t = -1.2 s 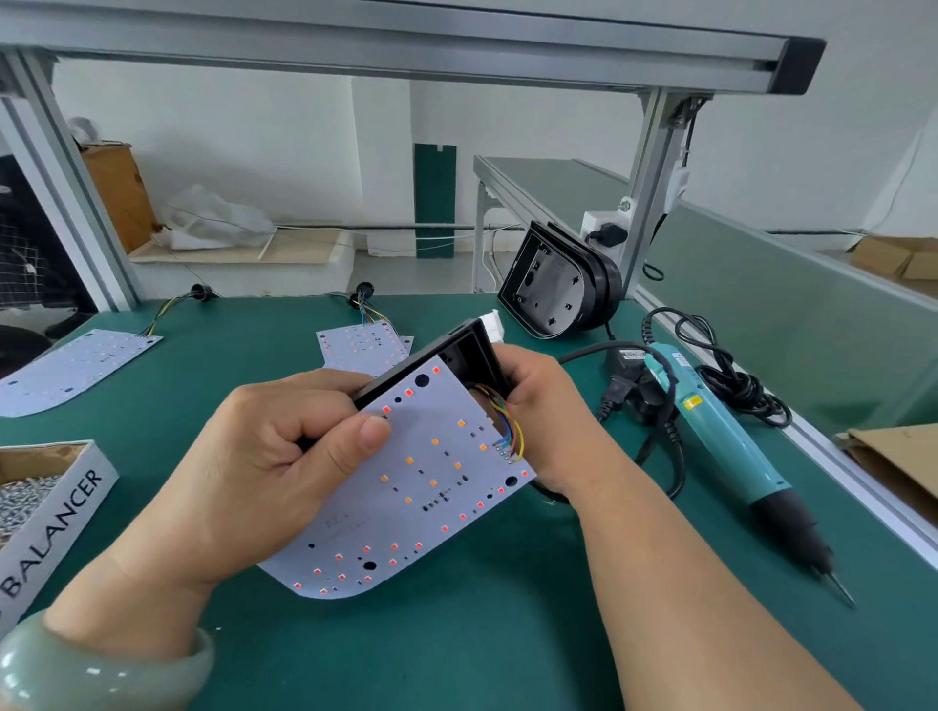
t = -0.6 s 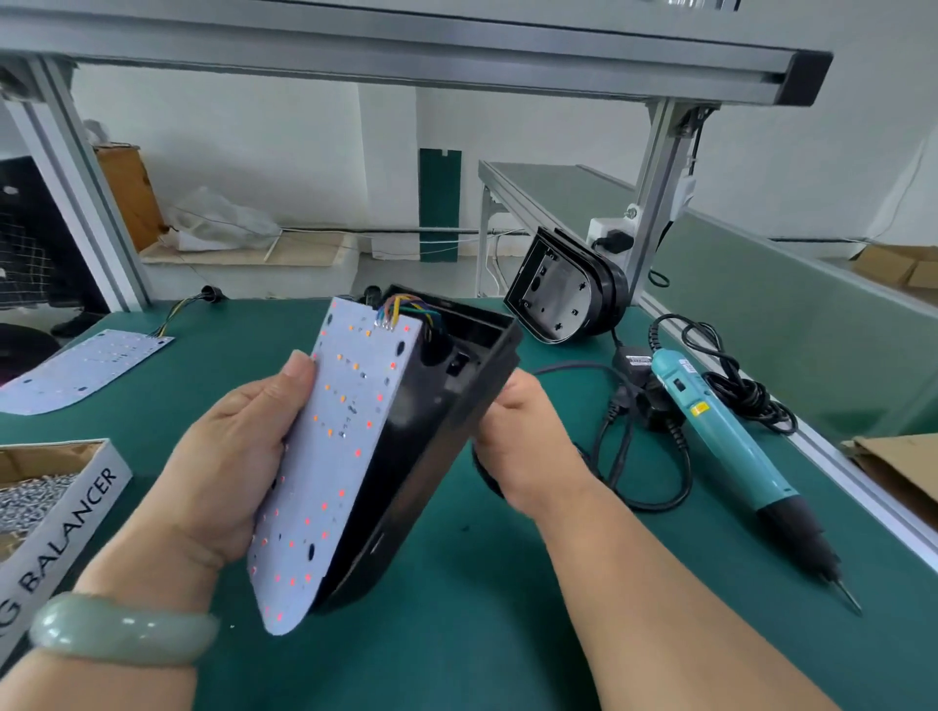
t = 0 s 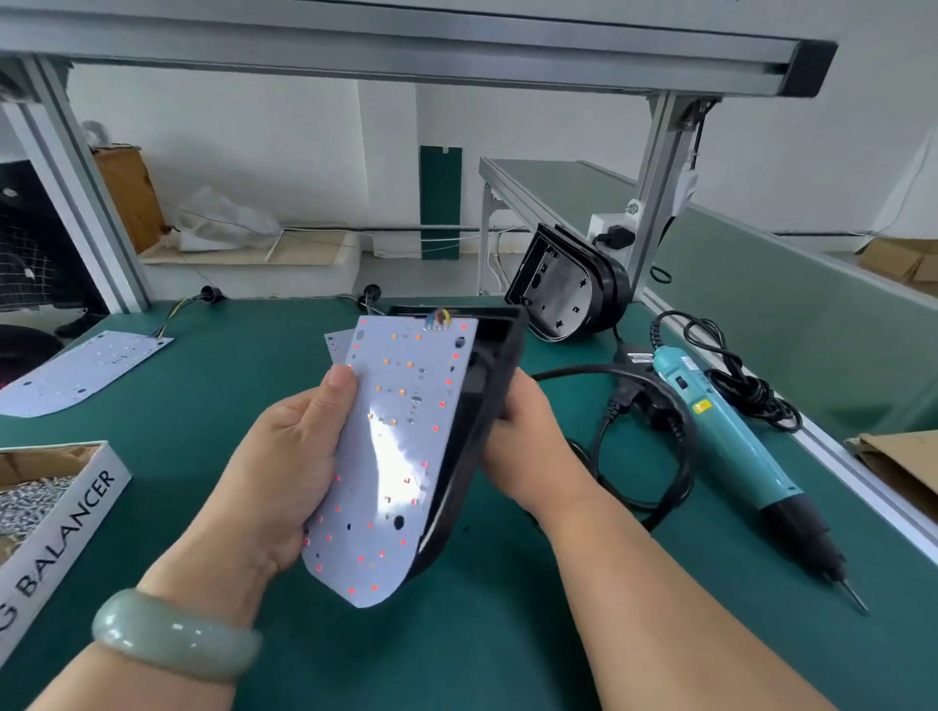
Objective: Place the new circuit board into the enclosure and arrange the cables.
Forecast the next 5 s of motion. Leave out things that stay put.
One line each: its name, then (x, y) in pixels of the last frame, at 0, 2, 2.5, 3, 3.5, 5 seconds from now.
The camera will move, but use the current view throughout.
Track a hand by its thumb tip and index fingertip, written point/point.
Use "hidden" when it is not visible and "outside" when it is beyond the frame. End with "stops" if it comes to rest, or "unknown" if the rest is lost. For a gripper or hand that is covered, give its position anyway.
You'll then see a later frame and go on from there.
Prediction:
white LED circuit board: (390, 452) (416, 470) (445, 455) (407, 446) (409, 427) (408, 432)
black plastic enclosure: (462, 432) (494, 468) (479, 458) (456, 441) (438, 433) (409, 432)
black cable with white connector: (682, 418) hidden (621, 421) (655, 425) (655, 425) (668, 424)
left hand: (350, 370)/(402, 414) (362, 373)/(394, 400) (383, 369)/(363, 375) (365, 373)/(355, 367) (348, 346)/(365, 353) (390, 335)/(385, 339)

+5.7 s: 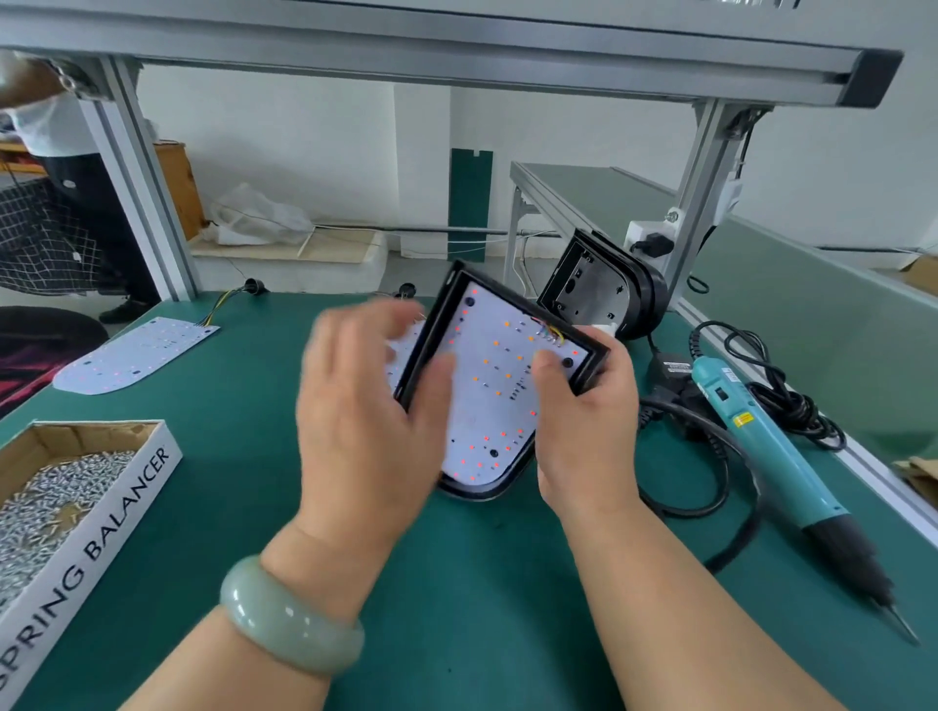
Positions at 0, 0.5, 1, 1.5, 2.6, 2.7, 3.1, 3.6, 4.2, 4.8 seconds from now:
black plastic enclosure: (491, 384) (419, 372) (363, 346) (414, 367) (371, 376) (349, 381) (353, 370) (339, 354) (423, 355) (439, 360)
black cable with white connector: (753, 476) (788, 462) (659, 392) (708, 466) (774, 431) (783, 446) (772, 442) (728, 396) (744, 429) (720, 436)
left hand: (455, 354)/(417, 309) (429, 379)/(426, 339) (372, 367)/(369, 319) (417, 401)/(429, 370) (472, 380)/(477, 447) (443, 367)/(459, 439) (446, 372)/(482, 371) (428, 353)/(456, 368) (457, 414)/(401, 297) (455, 404)/(455, 386)
right hand: (537, 346)/(558, 329) (499, 365)/(490, 310) (439, 408)/(423, 405) (452, 416)/(433, 383) (452, 393)/(458, 411) (444, 395)/(459, 419) (445, 385)/(447, 414) (439, 412)/(451, 450) (507, 394)/(488, 374) (486, 355)/(471, 347)

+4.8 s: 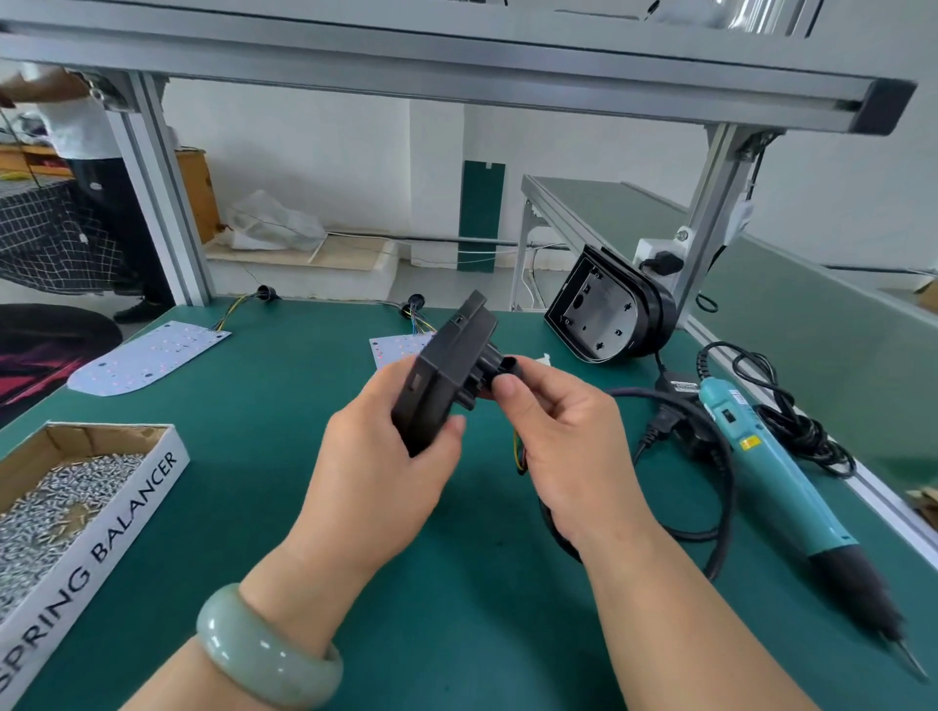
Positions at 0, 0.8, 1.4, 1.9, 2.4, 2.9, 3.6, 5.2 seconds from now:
white LED circuit board: hidden hidden hidden hidden (460, 452) (447, 477) (446, 473) (427, 473)
black plastic enclosure: (446, 375) (437, 375) (449, 378) (459, 383) (460, 452) (448, 477) (446, 476) (425, 475)
black cable with white connector: (725, 462) (710, 459) (761, 482) (772, 481) (553, 625) (541, 653) (567, 591) (656, 626)
left hand: (460, 419)/(460, 402) (442, 415)/(423, 429) (453, 429)/(474, 418) (456, 442)/(489, 422) (438, 391)/(398, 339) (398, 459)/(399, 481) (395, 459)/(401, 473) unknown
right hand: (493, 371)/(478, 364) (486, 382)/(475, 357) (497, 373)/(481, 326) (514, 376)/(483, 349) (512, 418)/(474, 382) (515, 366)/(497, 357) (526, 455)/(520, 460) (721, 472)/(785, 488)

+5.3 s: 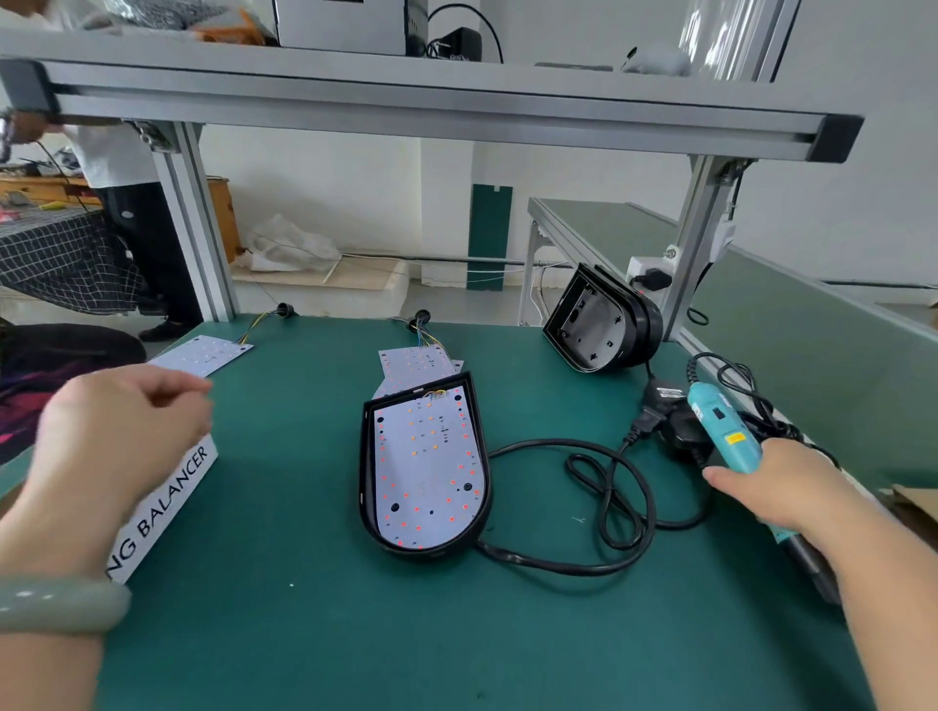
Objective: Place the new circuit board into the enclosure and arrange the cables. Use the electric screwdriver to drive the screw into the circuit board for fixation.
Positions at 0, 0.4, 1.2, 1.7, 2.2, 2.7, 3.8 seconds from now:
white LED circuit board: (427, 468) (427, 468) (427, 468) (427, 468) (427, 468) (465, 474) (473, 474)
black plastic enclosure: (425, 469) (425, 469) (425, 469) (425, 469) (425, 469) (468, 475) (476, 477)
teal electric screwdriver: (750, 469) (727, 337) (673, 411) (679, 411) (672, 415) (661, 407) (588, 356)
small silver screw: hidden hidden (493, 452) (502, 447) (484, 439) (487, 479) (482, 513)
left hand: (199, 401)/(214, 382) (409, 402)/(430, 387) (478, 441)/(492, 455) (486, 438)/(497, 447) (452, 413)/(464, 431) (458, 472)/(445, 461) (458, 462)/(441, 460)
right hand: (704, 469)/(752, 485) (728, 299)/(704, 303) (658, 364)/(665, 375) (670, 365)/(674, 372) (658, 368)/(660, 379) (630, 368)/(637, 381) (539, 363)/(541, 359)

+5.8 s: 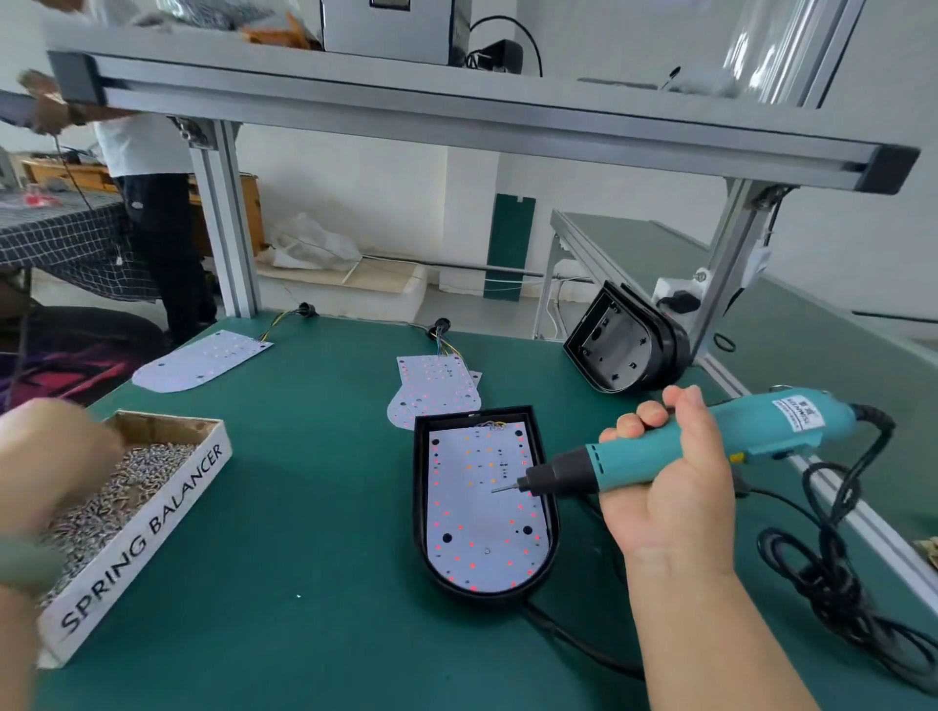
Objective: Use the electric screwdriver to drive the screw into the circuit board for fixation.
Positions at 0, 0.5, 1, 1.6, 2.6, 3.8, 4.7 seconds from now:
white LED circuit board: (484, 506) (484, 506) (484, 506) (484, 506) (484, 506) (500, 506) (506, 504)
black plastic enclosure: (484, 506) (484, 506) (484, 506) (484, 506) (484, 506) (508, 502) (513, 501)
teal electric screwdriver: (693, 443) (695, 448) (699, 454) (701, 458) (709, 460) (703, 376) (654, 347)
right hand: (677, 382)/(672, 400) (678, 390)/(676, 405) (682, 393)/(679, 409) (698, 400)/(687, 414) (698, 401)/(698, 415) (650, 351)/(662, 355) (589, 338)/(604, 348)

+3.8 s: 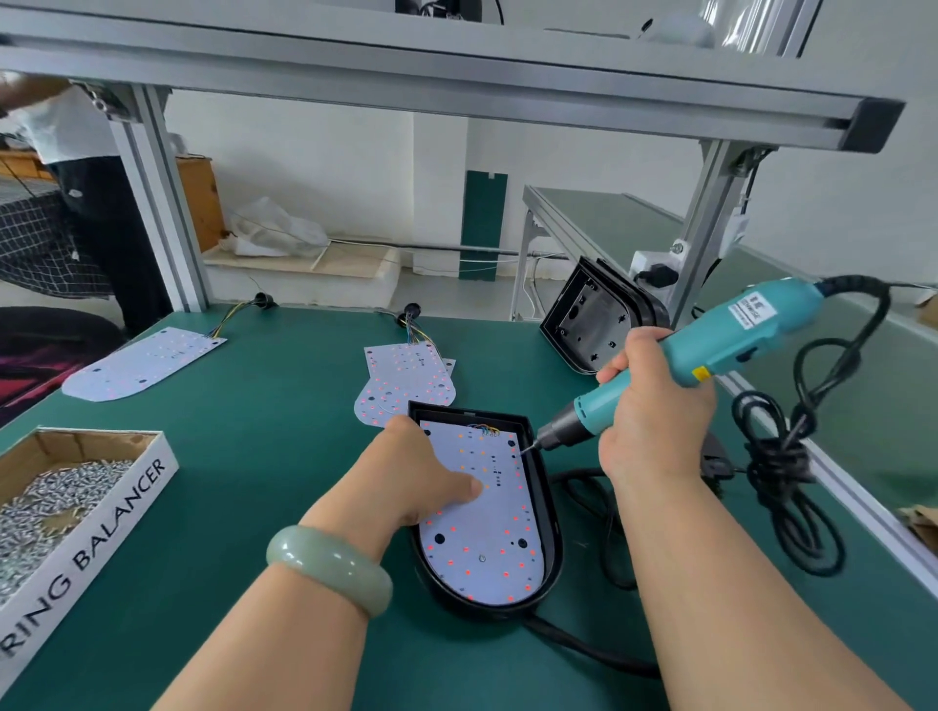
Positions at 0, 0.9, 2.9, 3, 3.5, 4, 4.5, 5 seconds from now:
white LED circuit board: (478, 509) (483, 511) (477, 528) stops
teal electric screwdriver: (689, 356) (637, 328) (713, 443) (714, 442) (685, 437) (681, 432) (675, 435) (697, 436)
small silver screw: (522, 452) (520, 456) (495, 437) (495, 437) hidden hidden hidden hidden
left hand: (473, 483)/(430, 458) (477, 475)/(420, 447) (153, 384)/(167, 383) (263, 369)/(265, 380) (462, 447)/(472, 458) (462, 454)/(472, 477) (464, 459)/(477, 478) (424, 463)/(380, 455)
right hand: (632, 332)/(646, 335) (567, 321)/(583, 331) (712, 377)/(699, 395) (713, 376)/(700, 395) (692, 367)/(678, 391) (671, 366)/(670, 390) (664, 373)/(668, 396) (692, 373)/(690, 395)

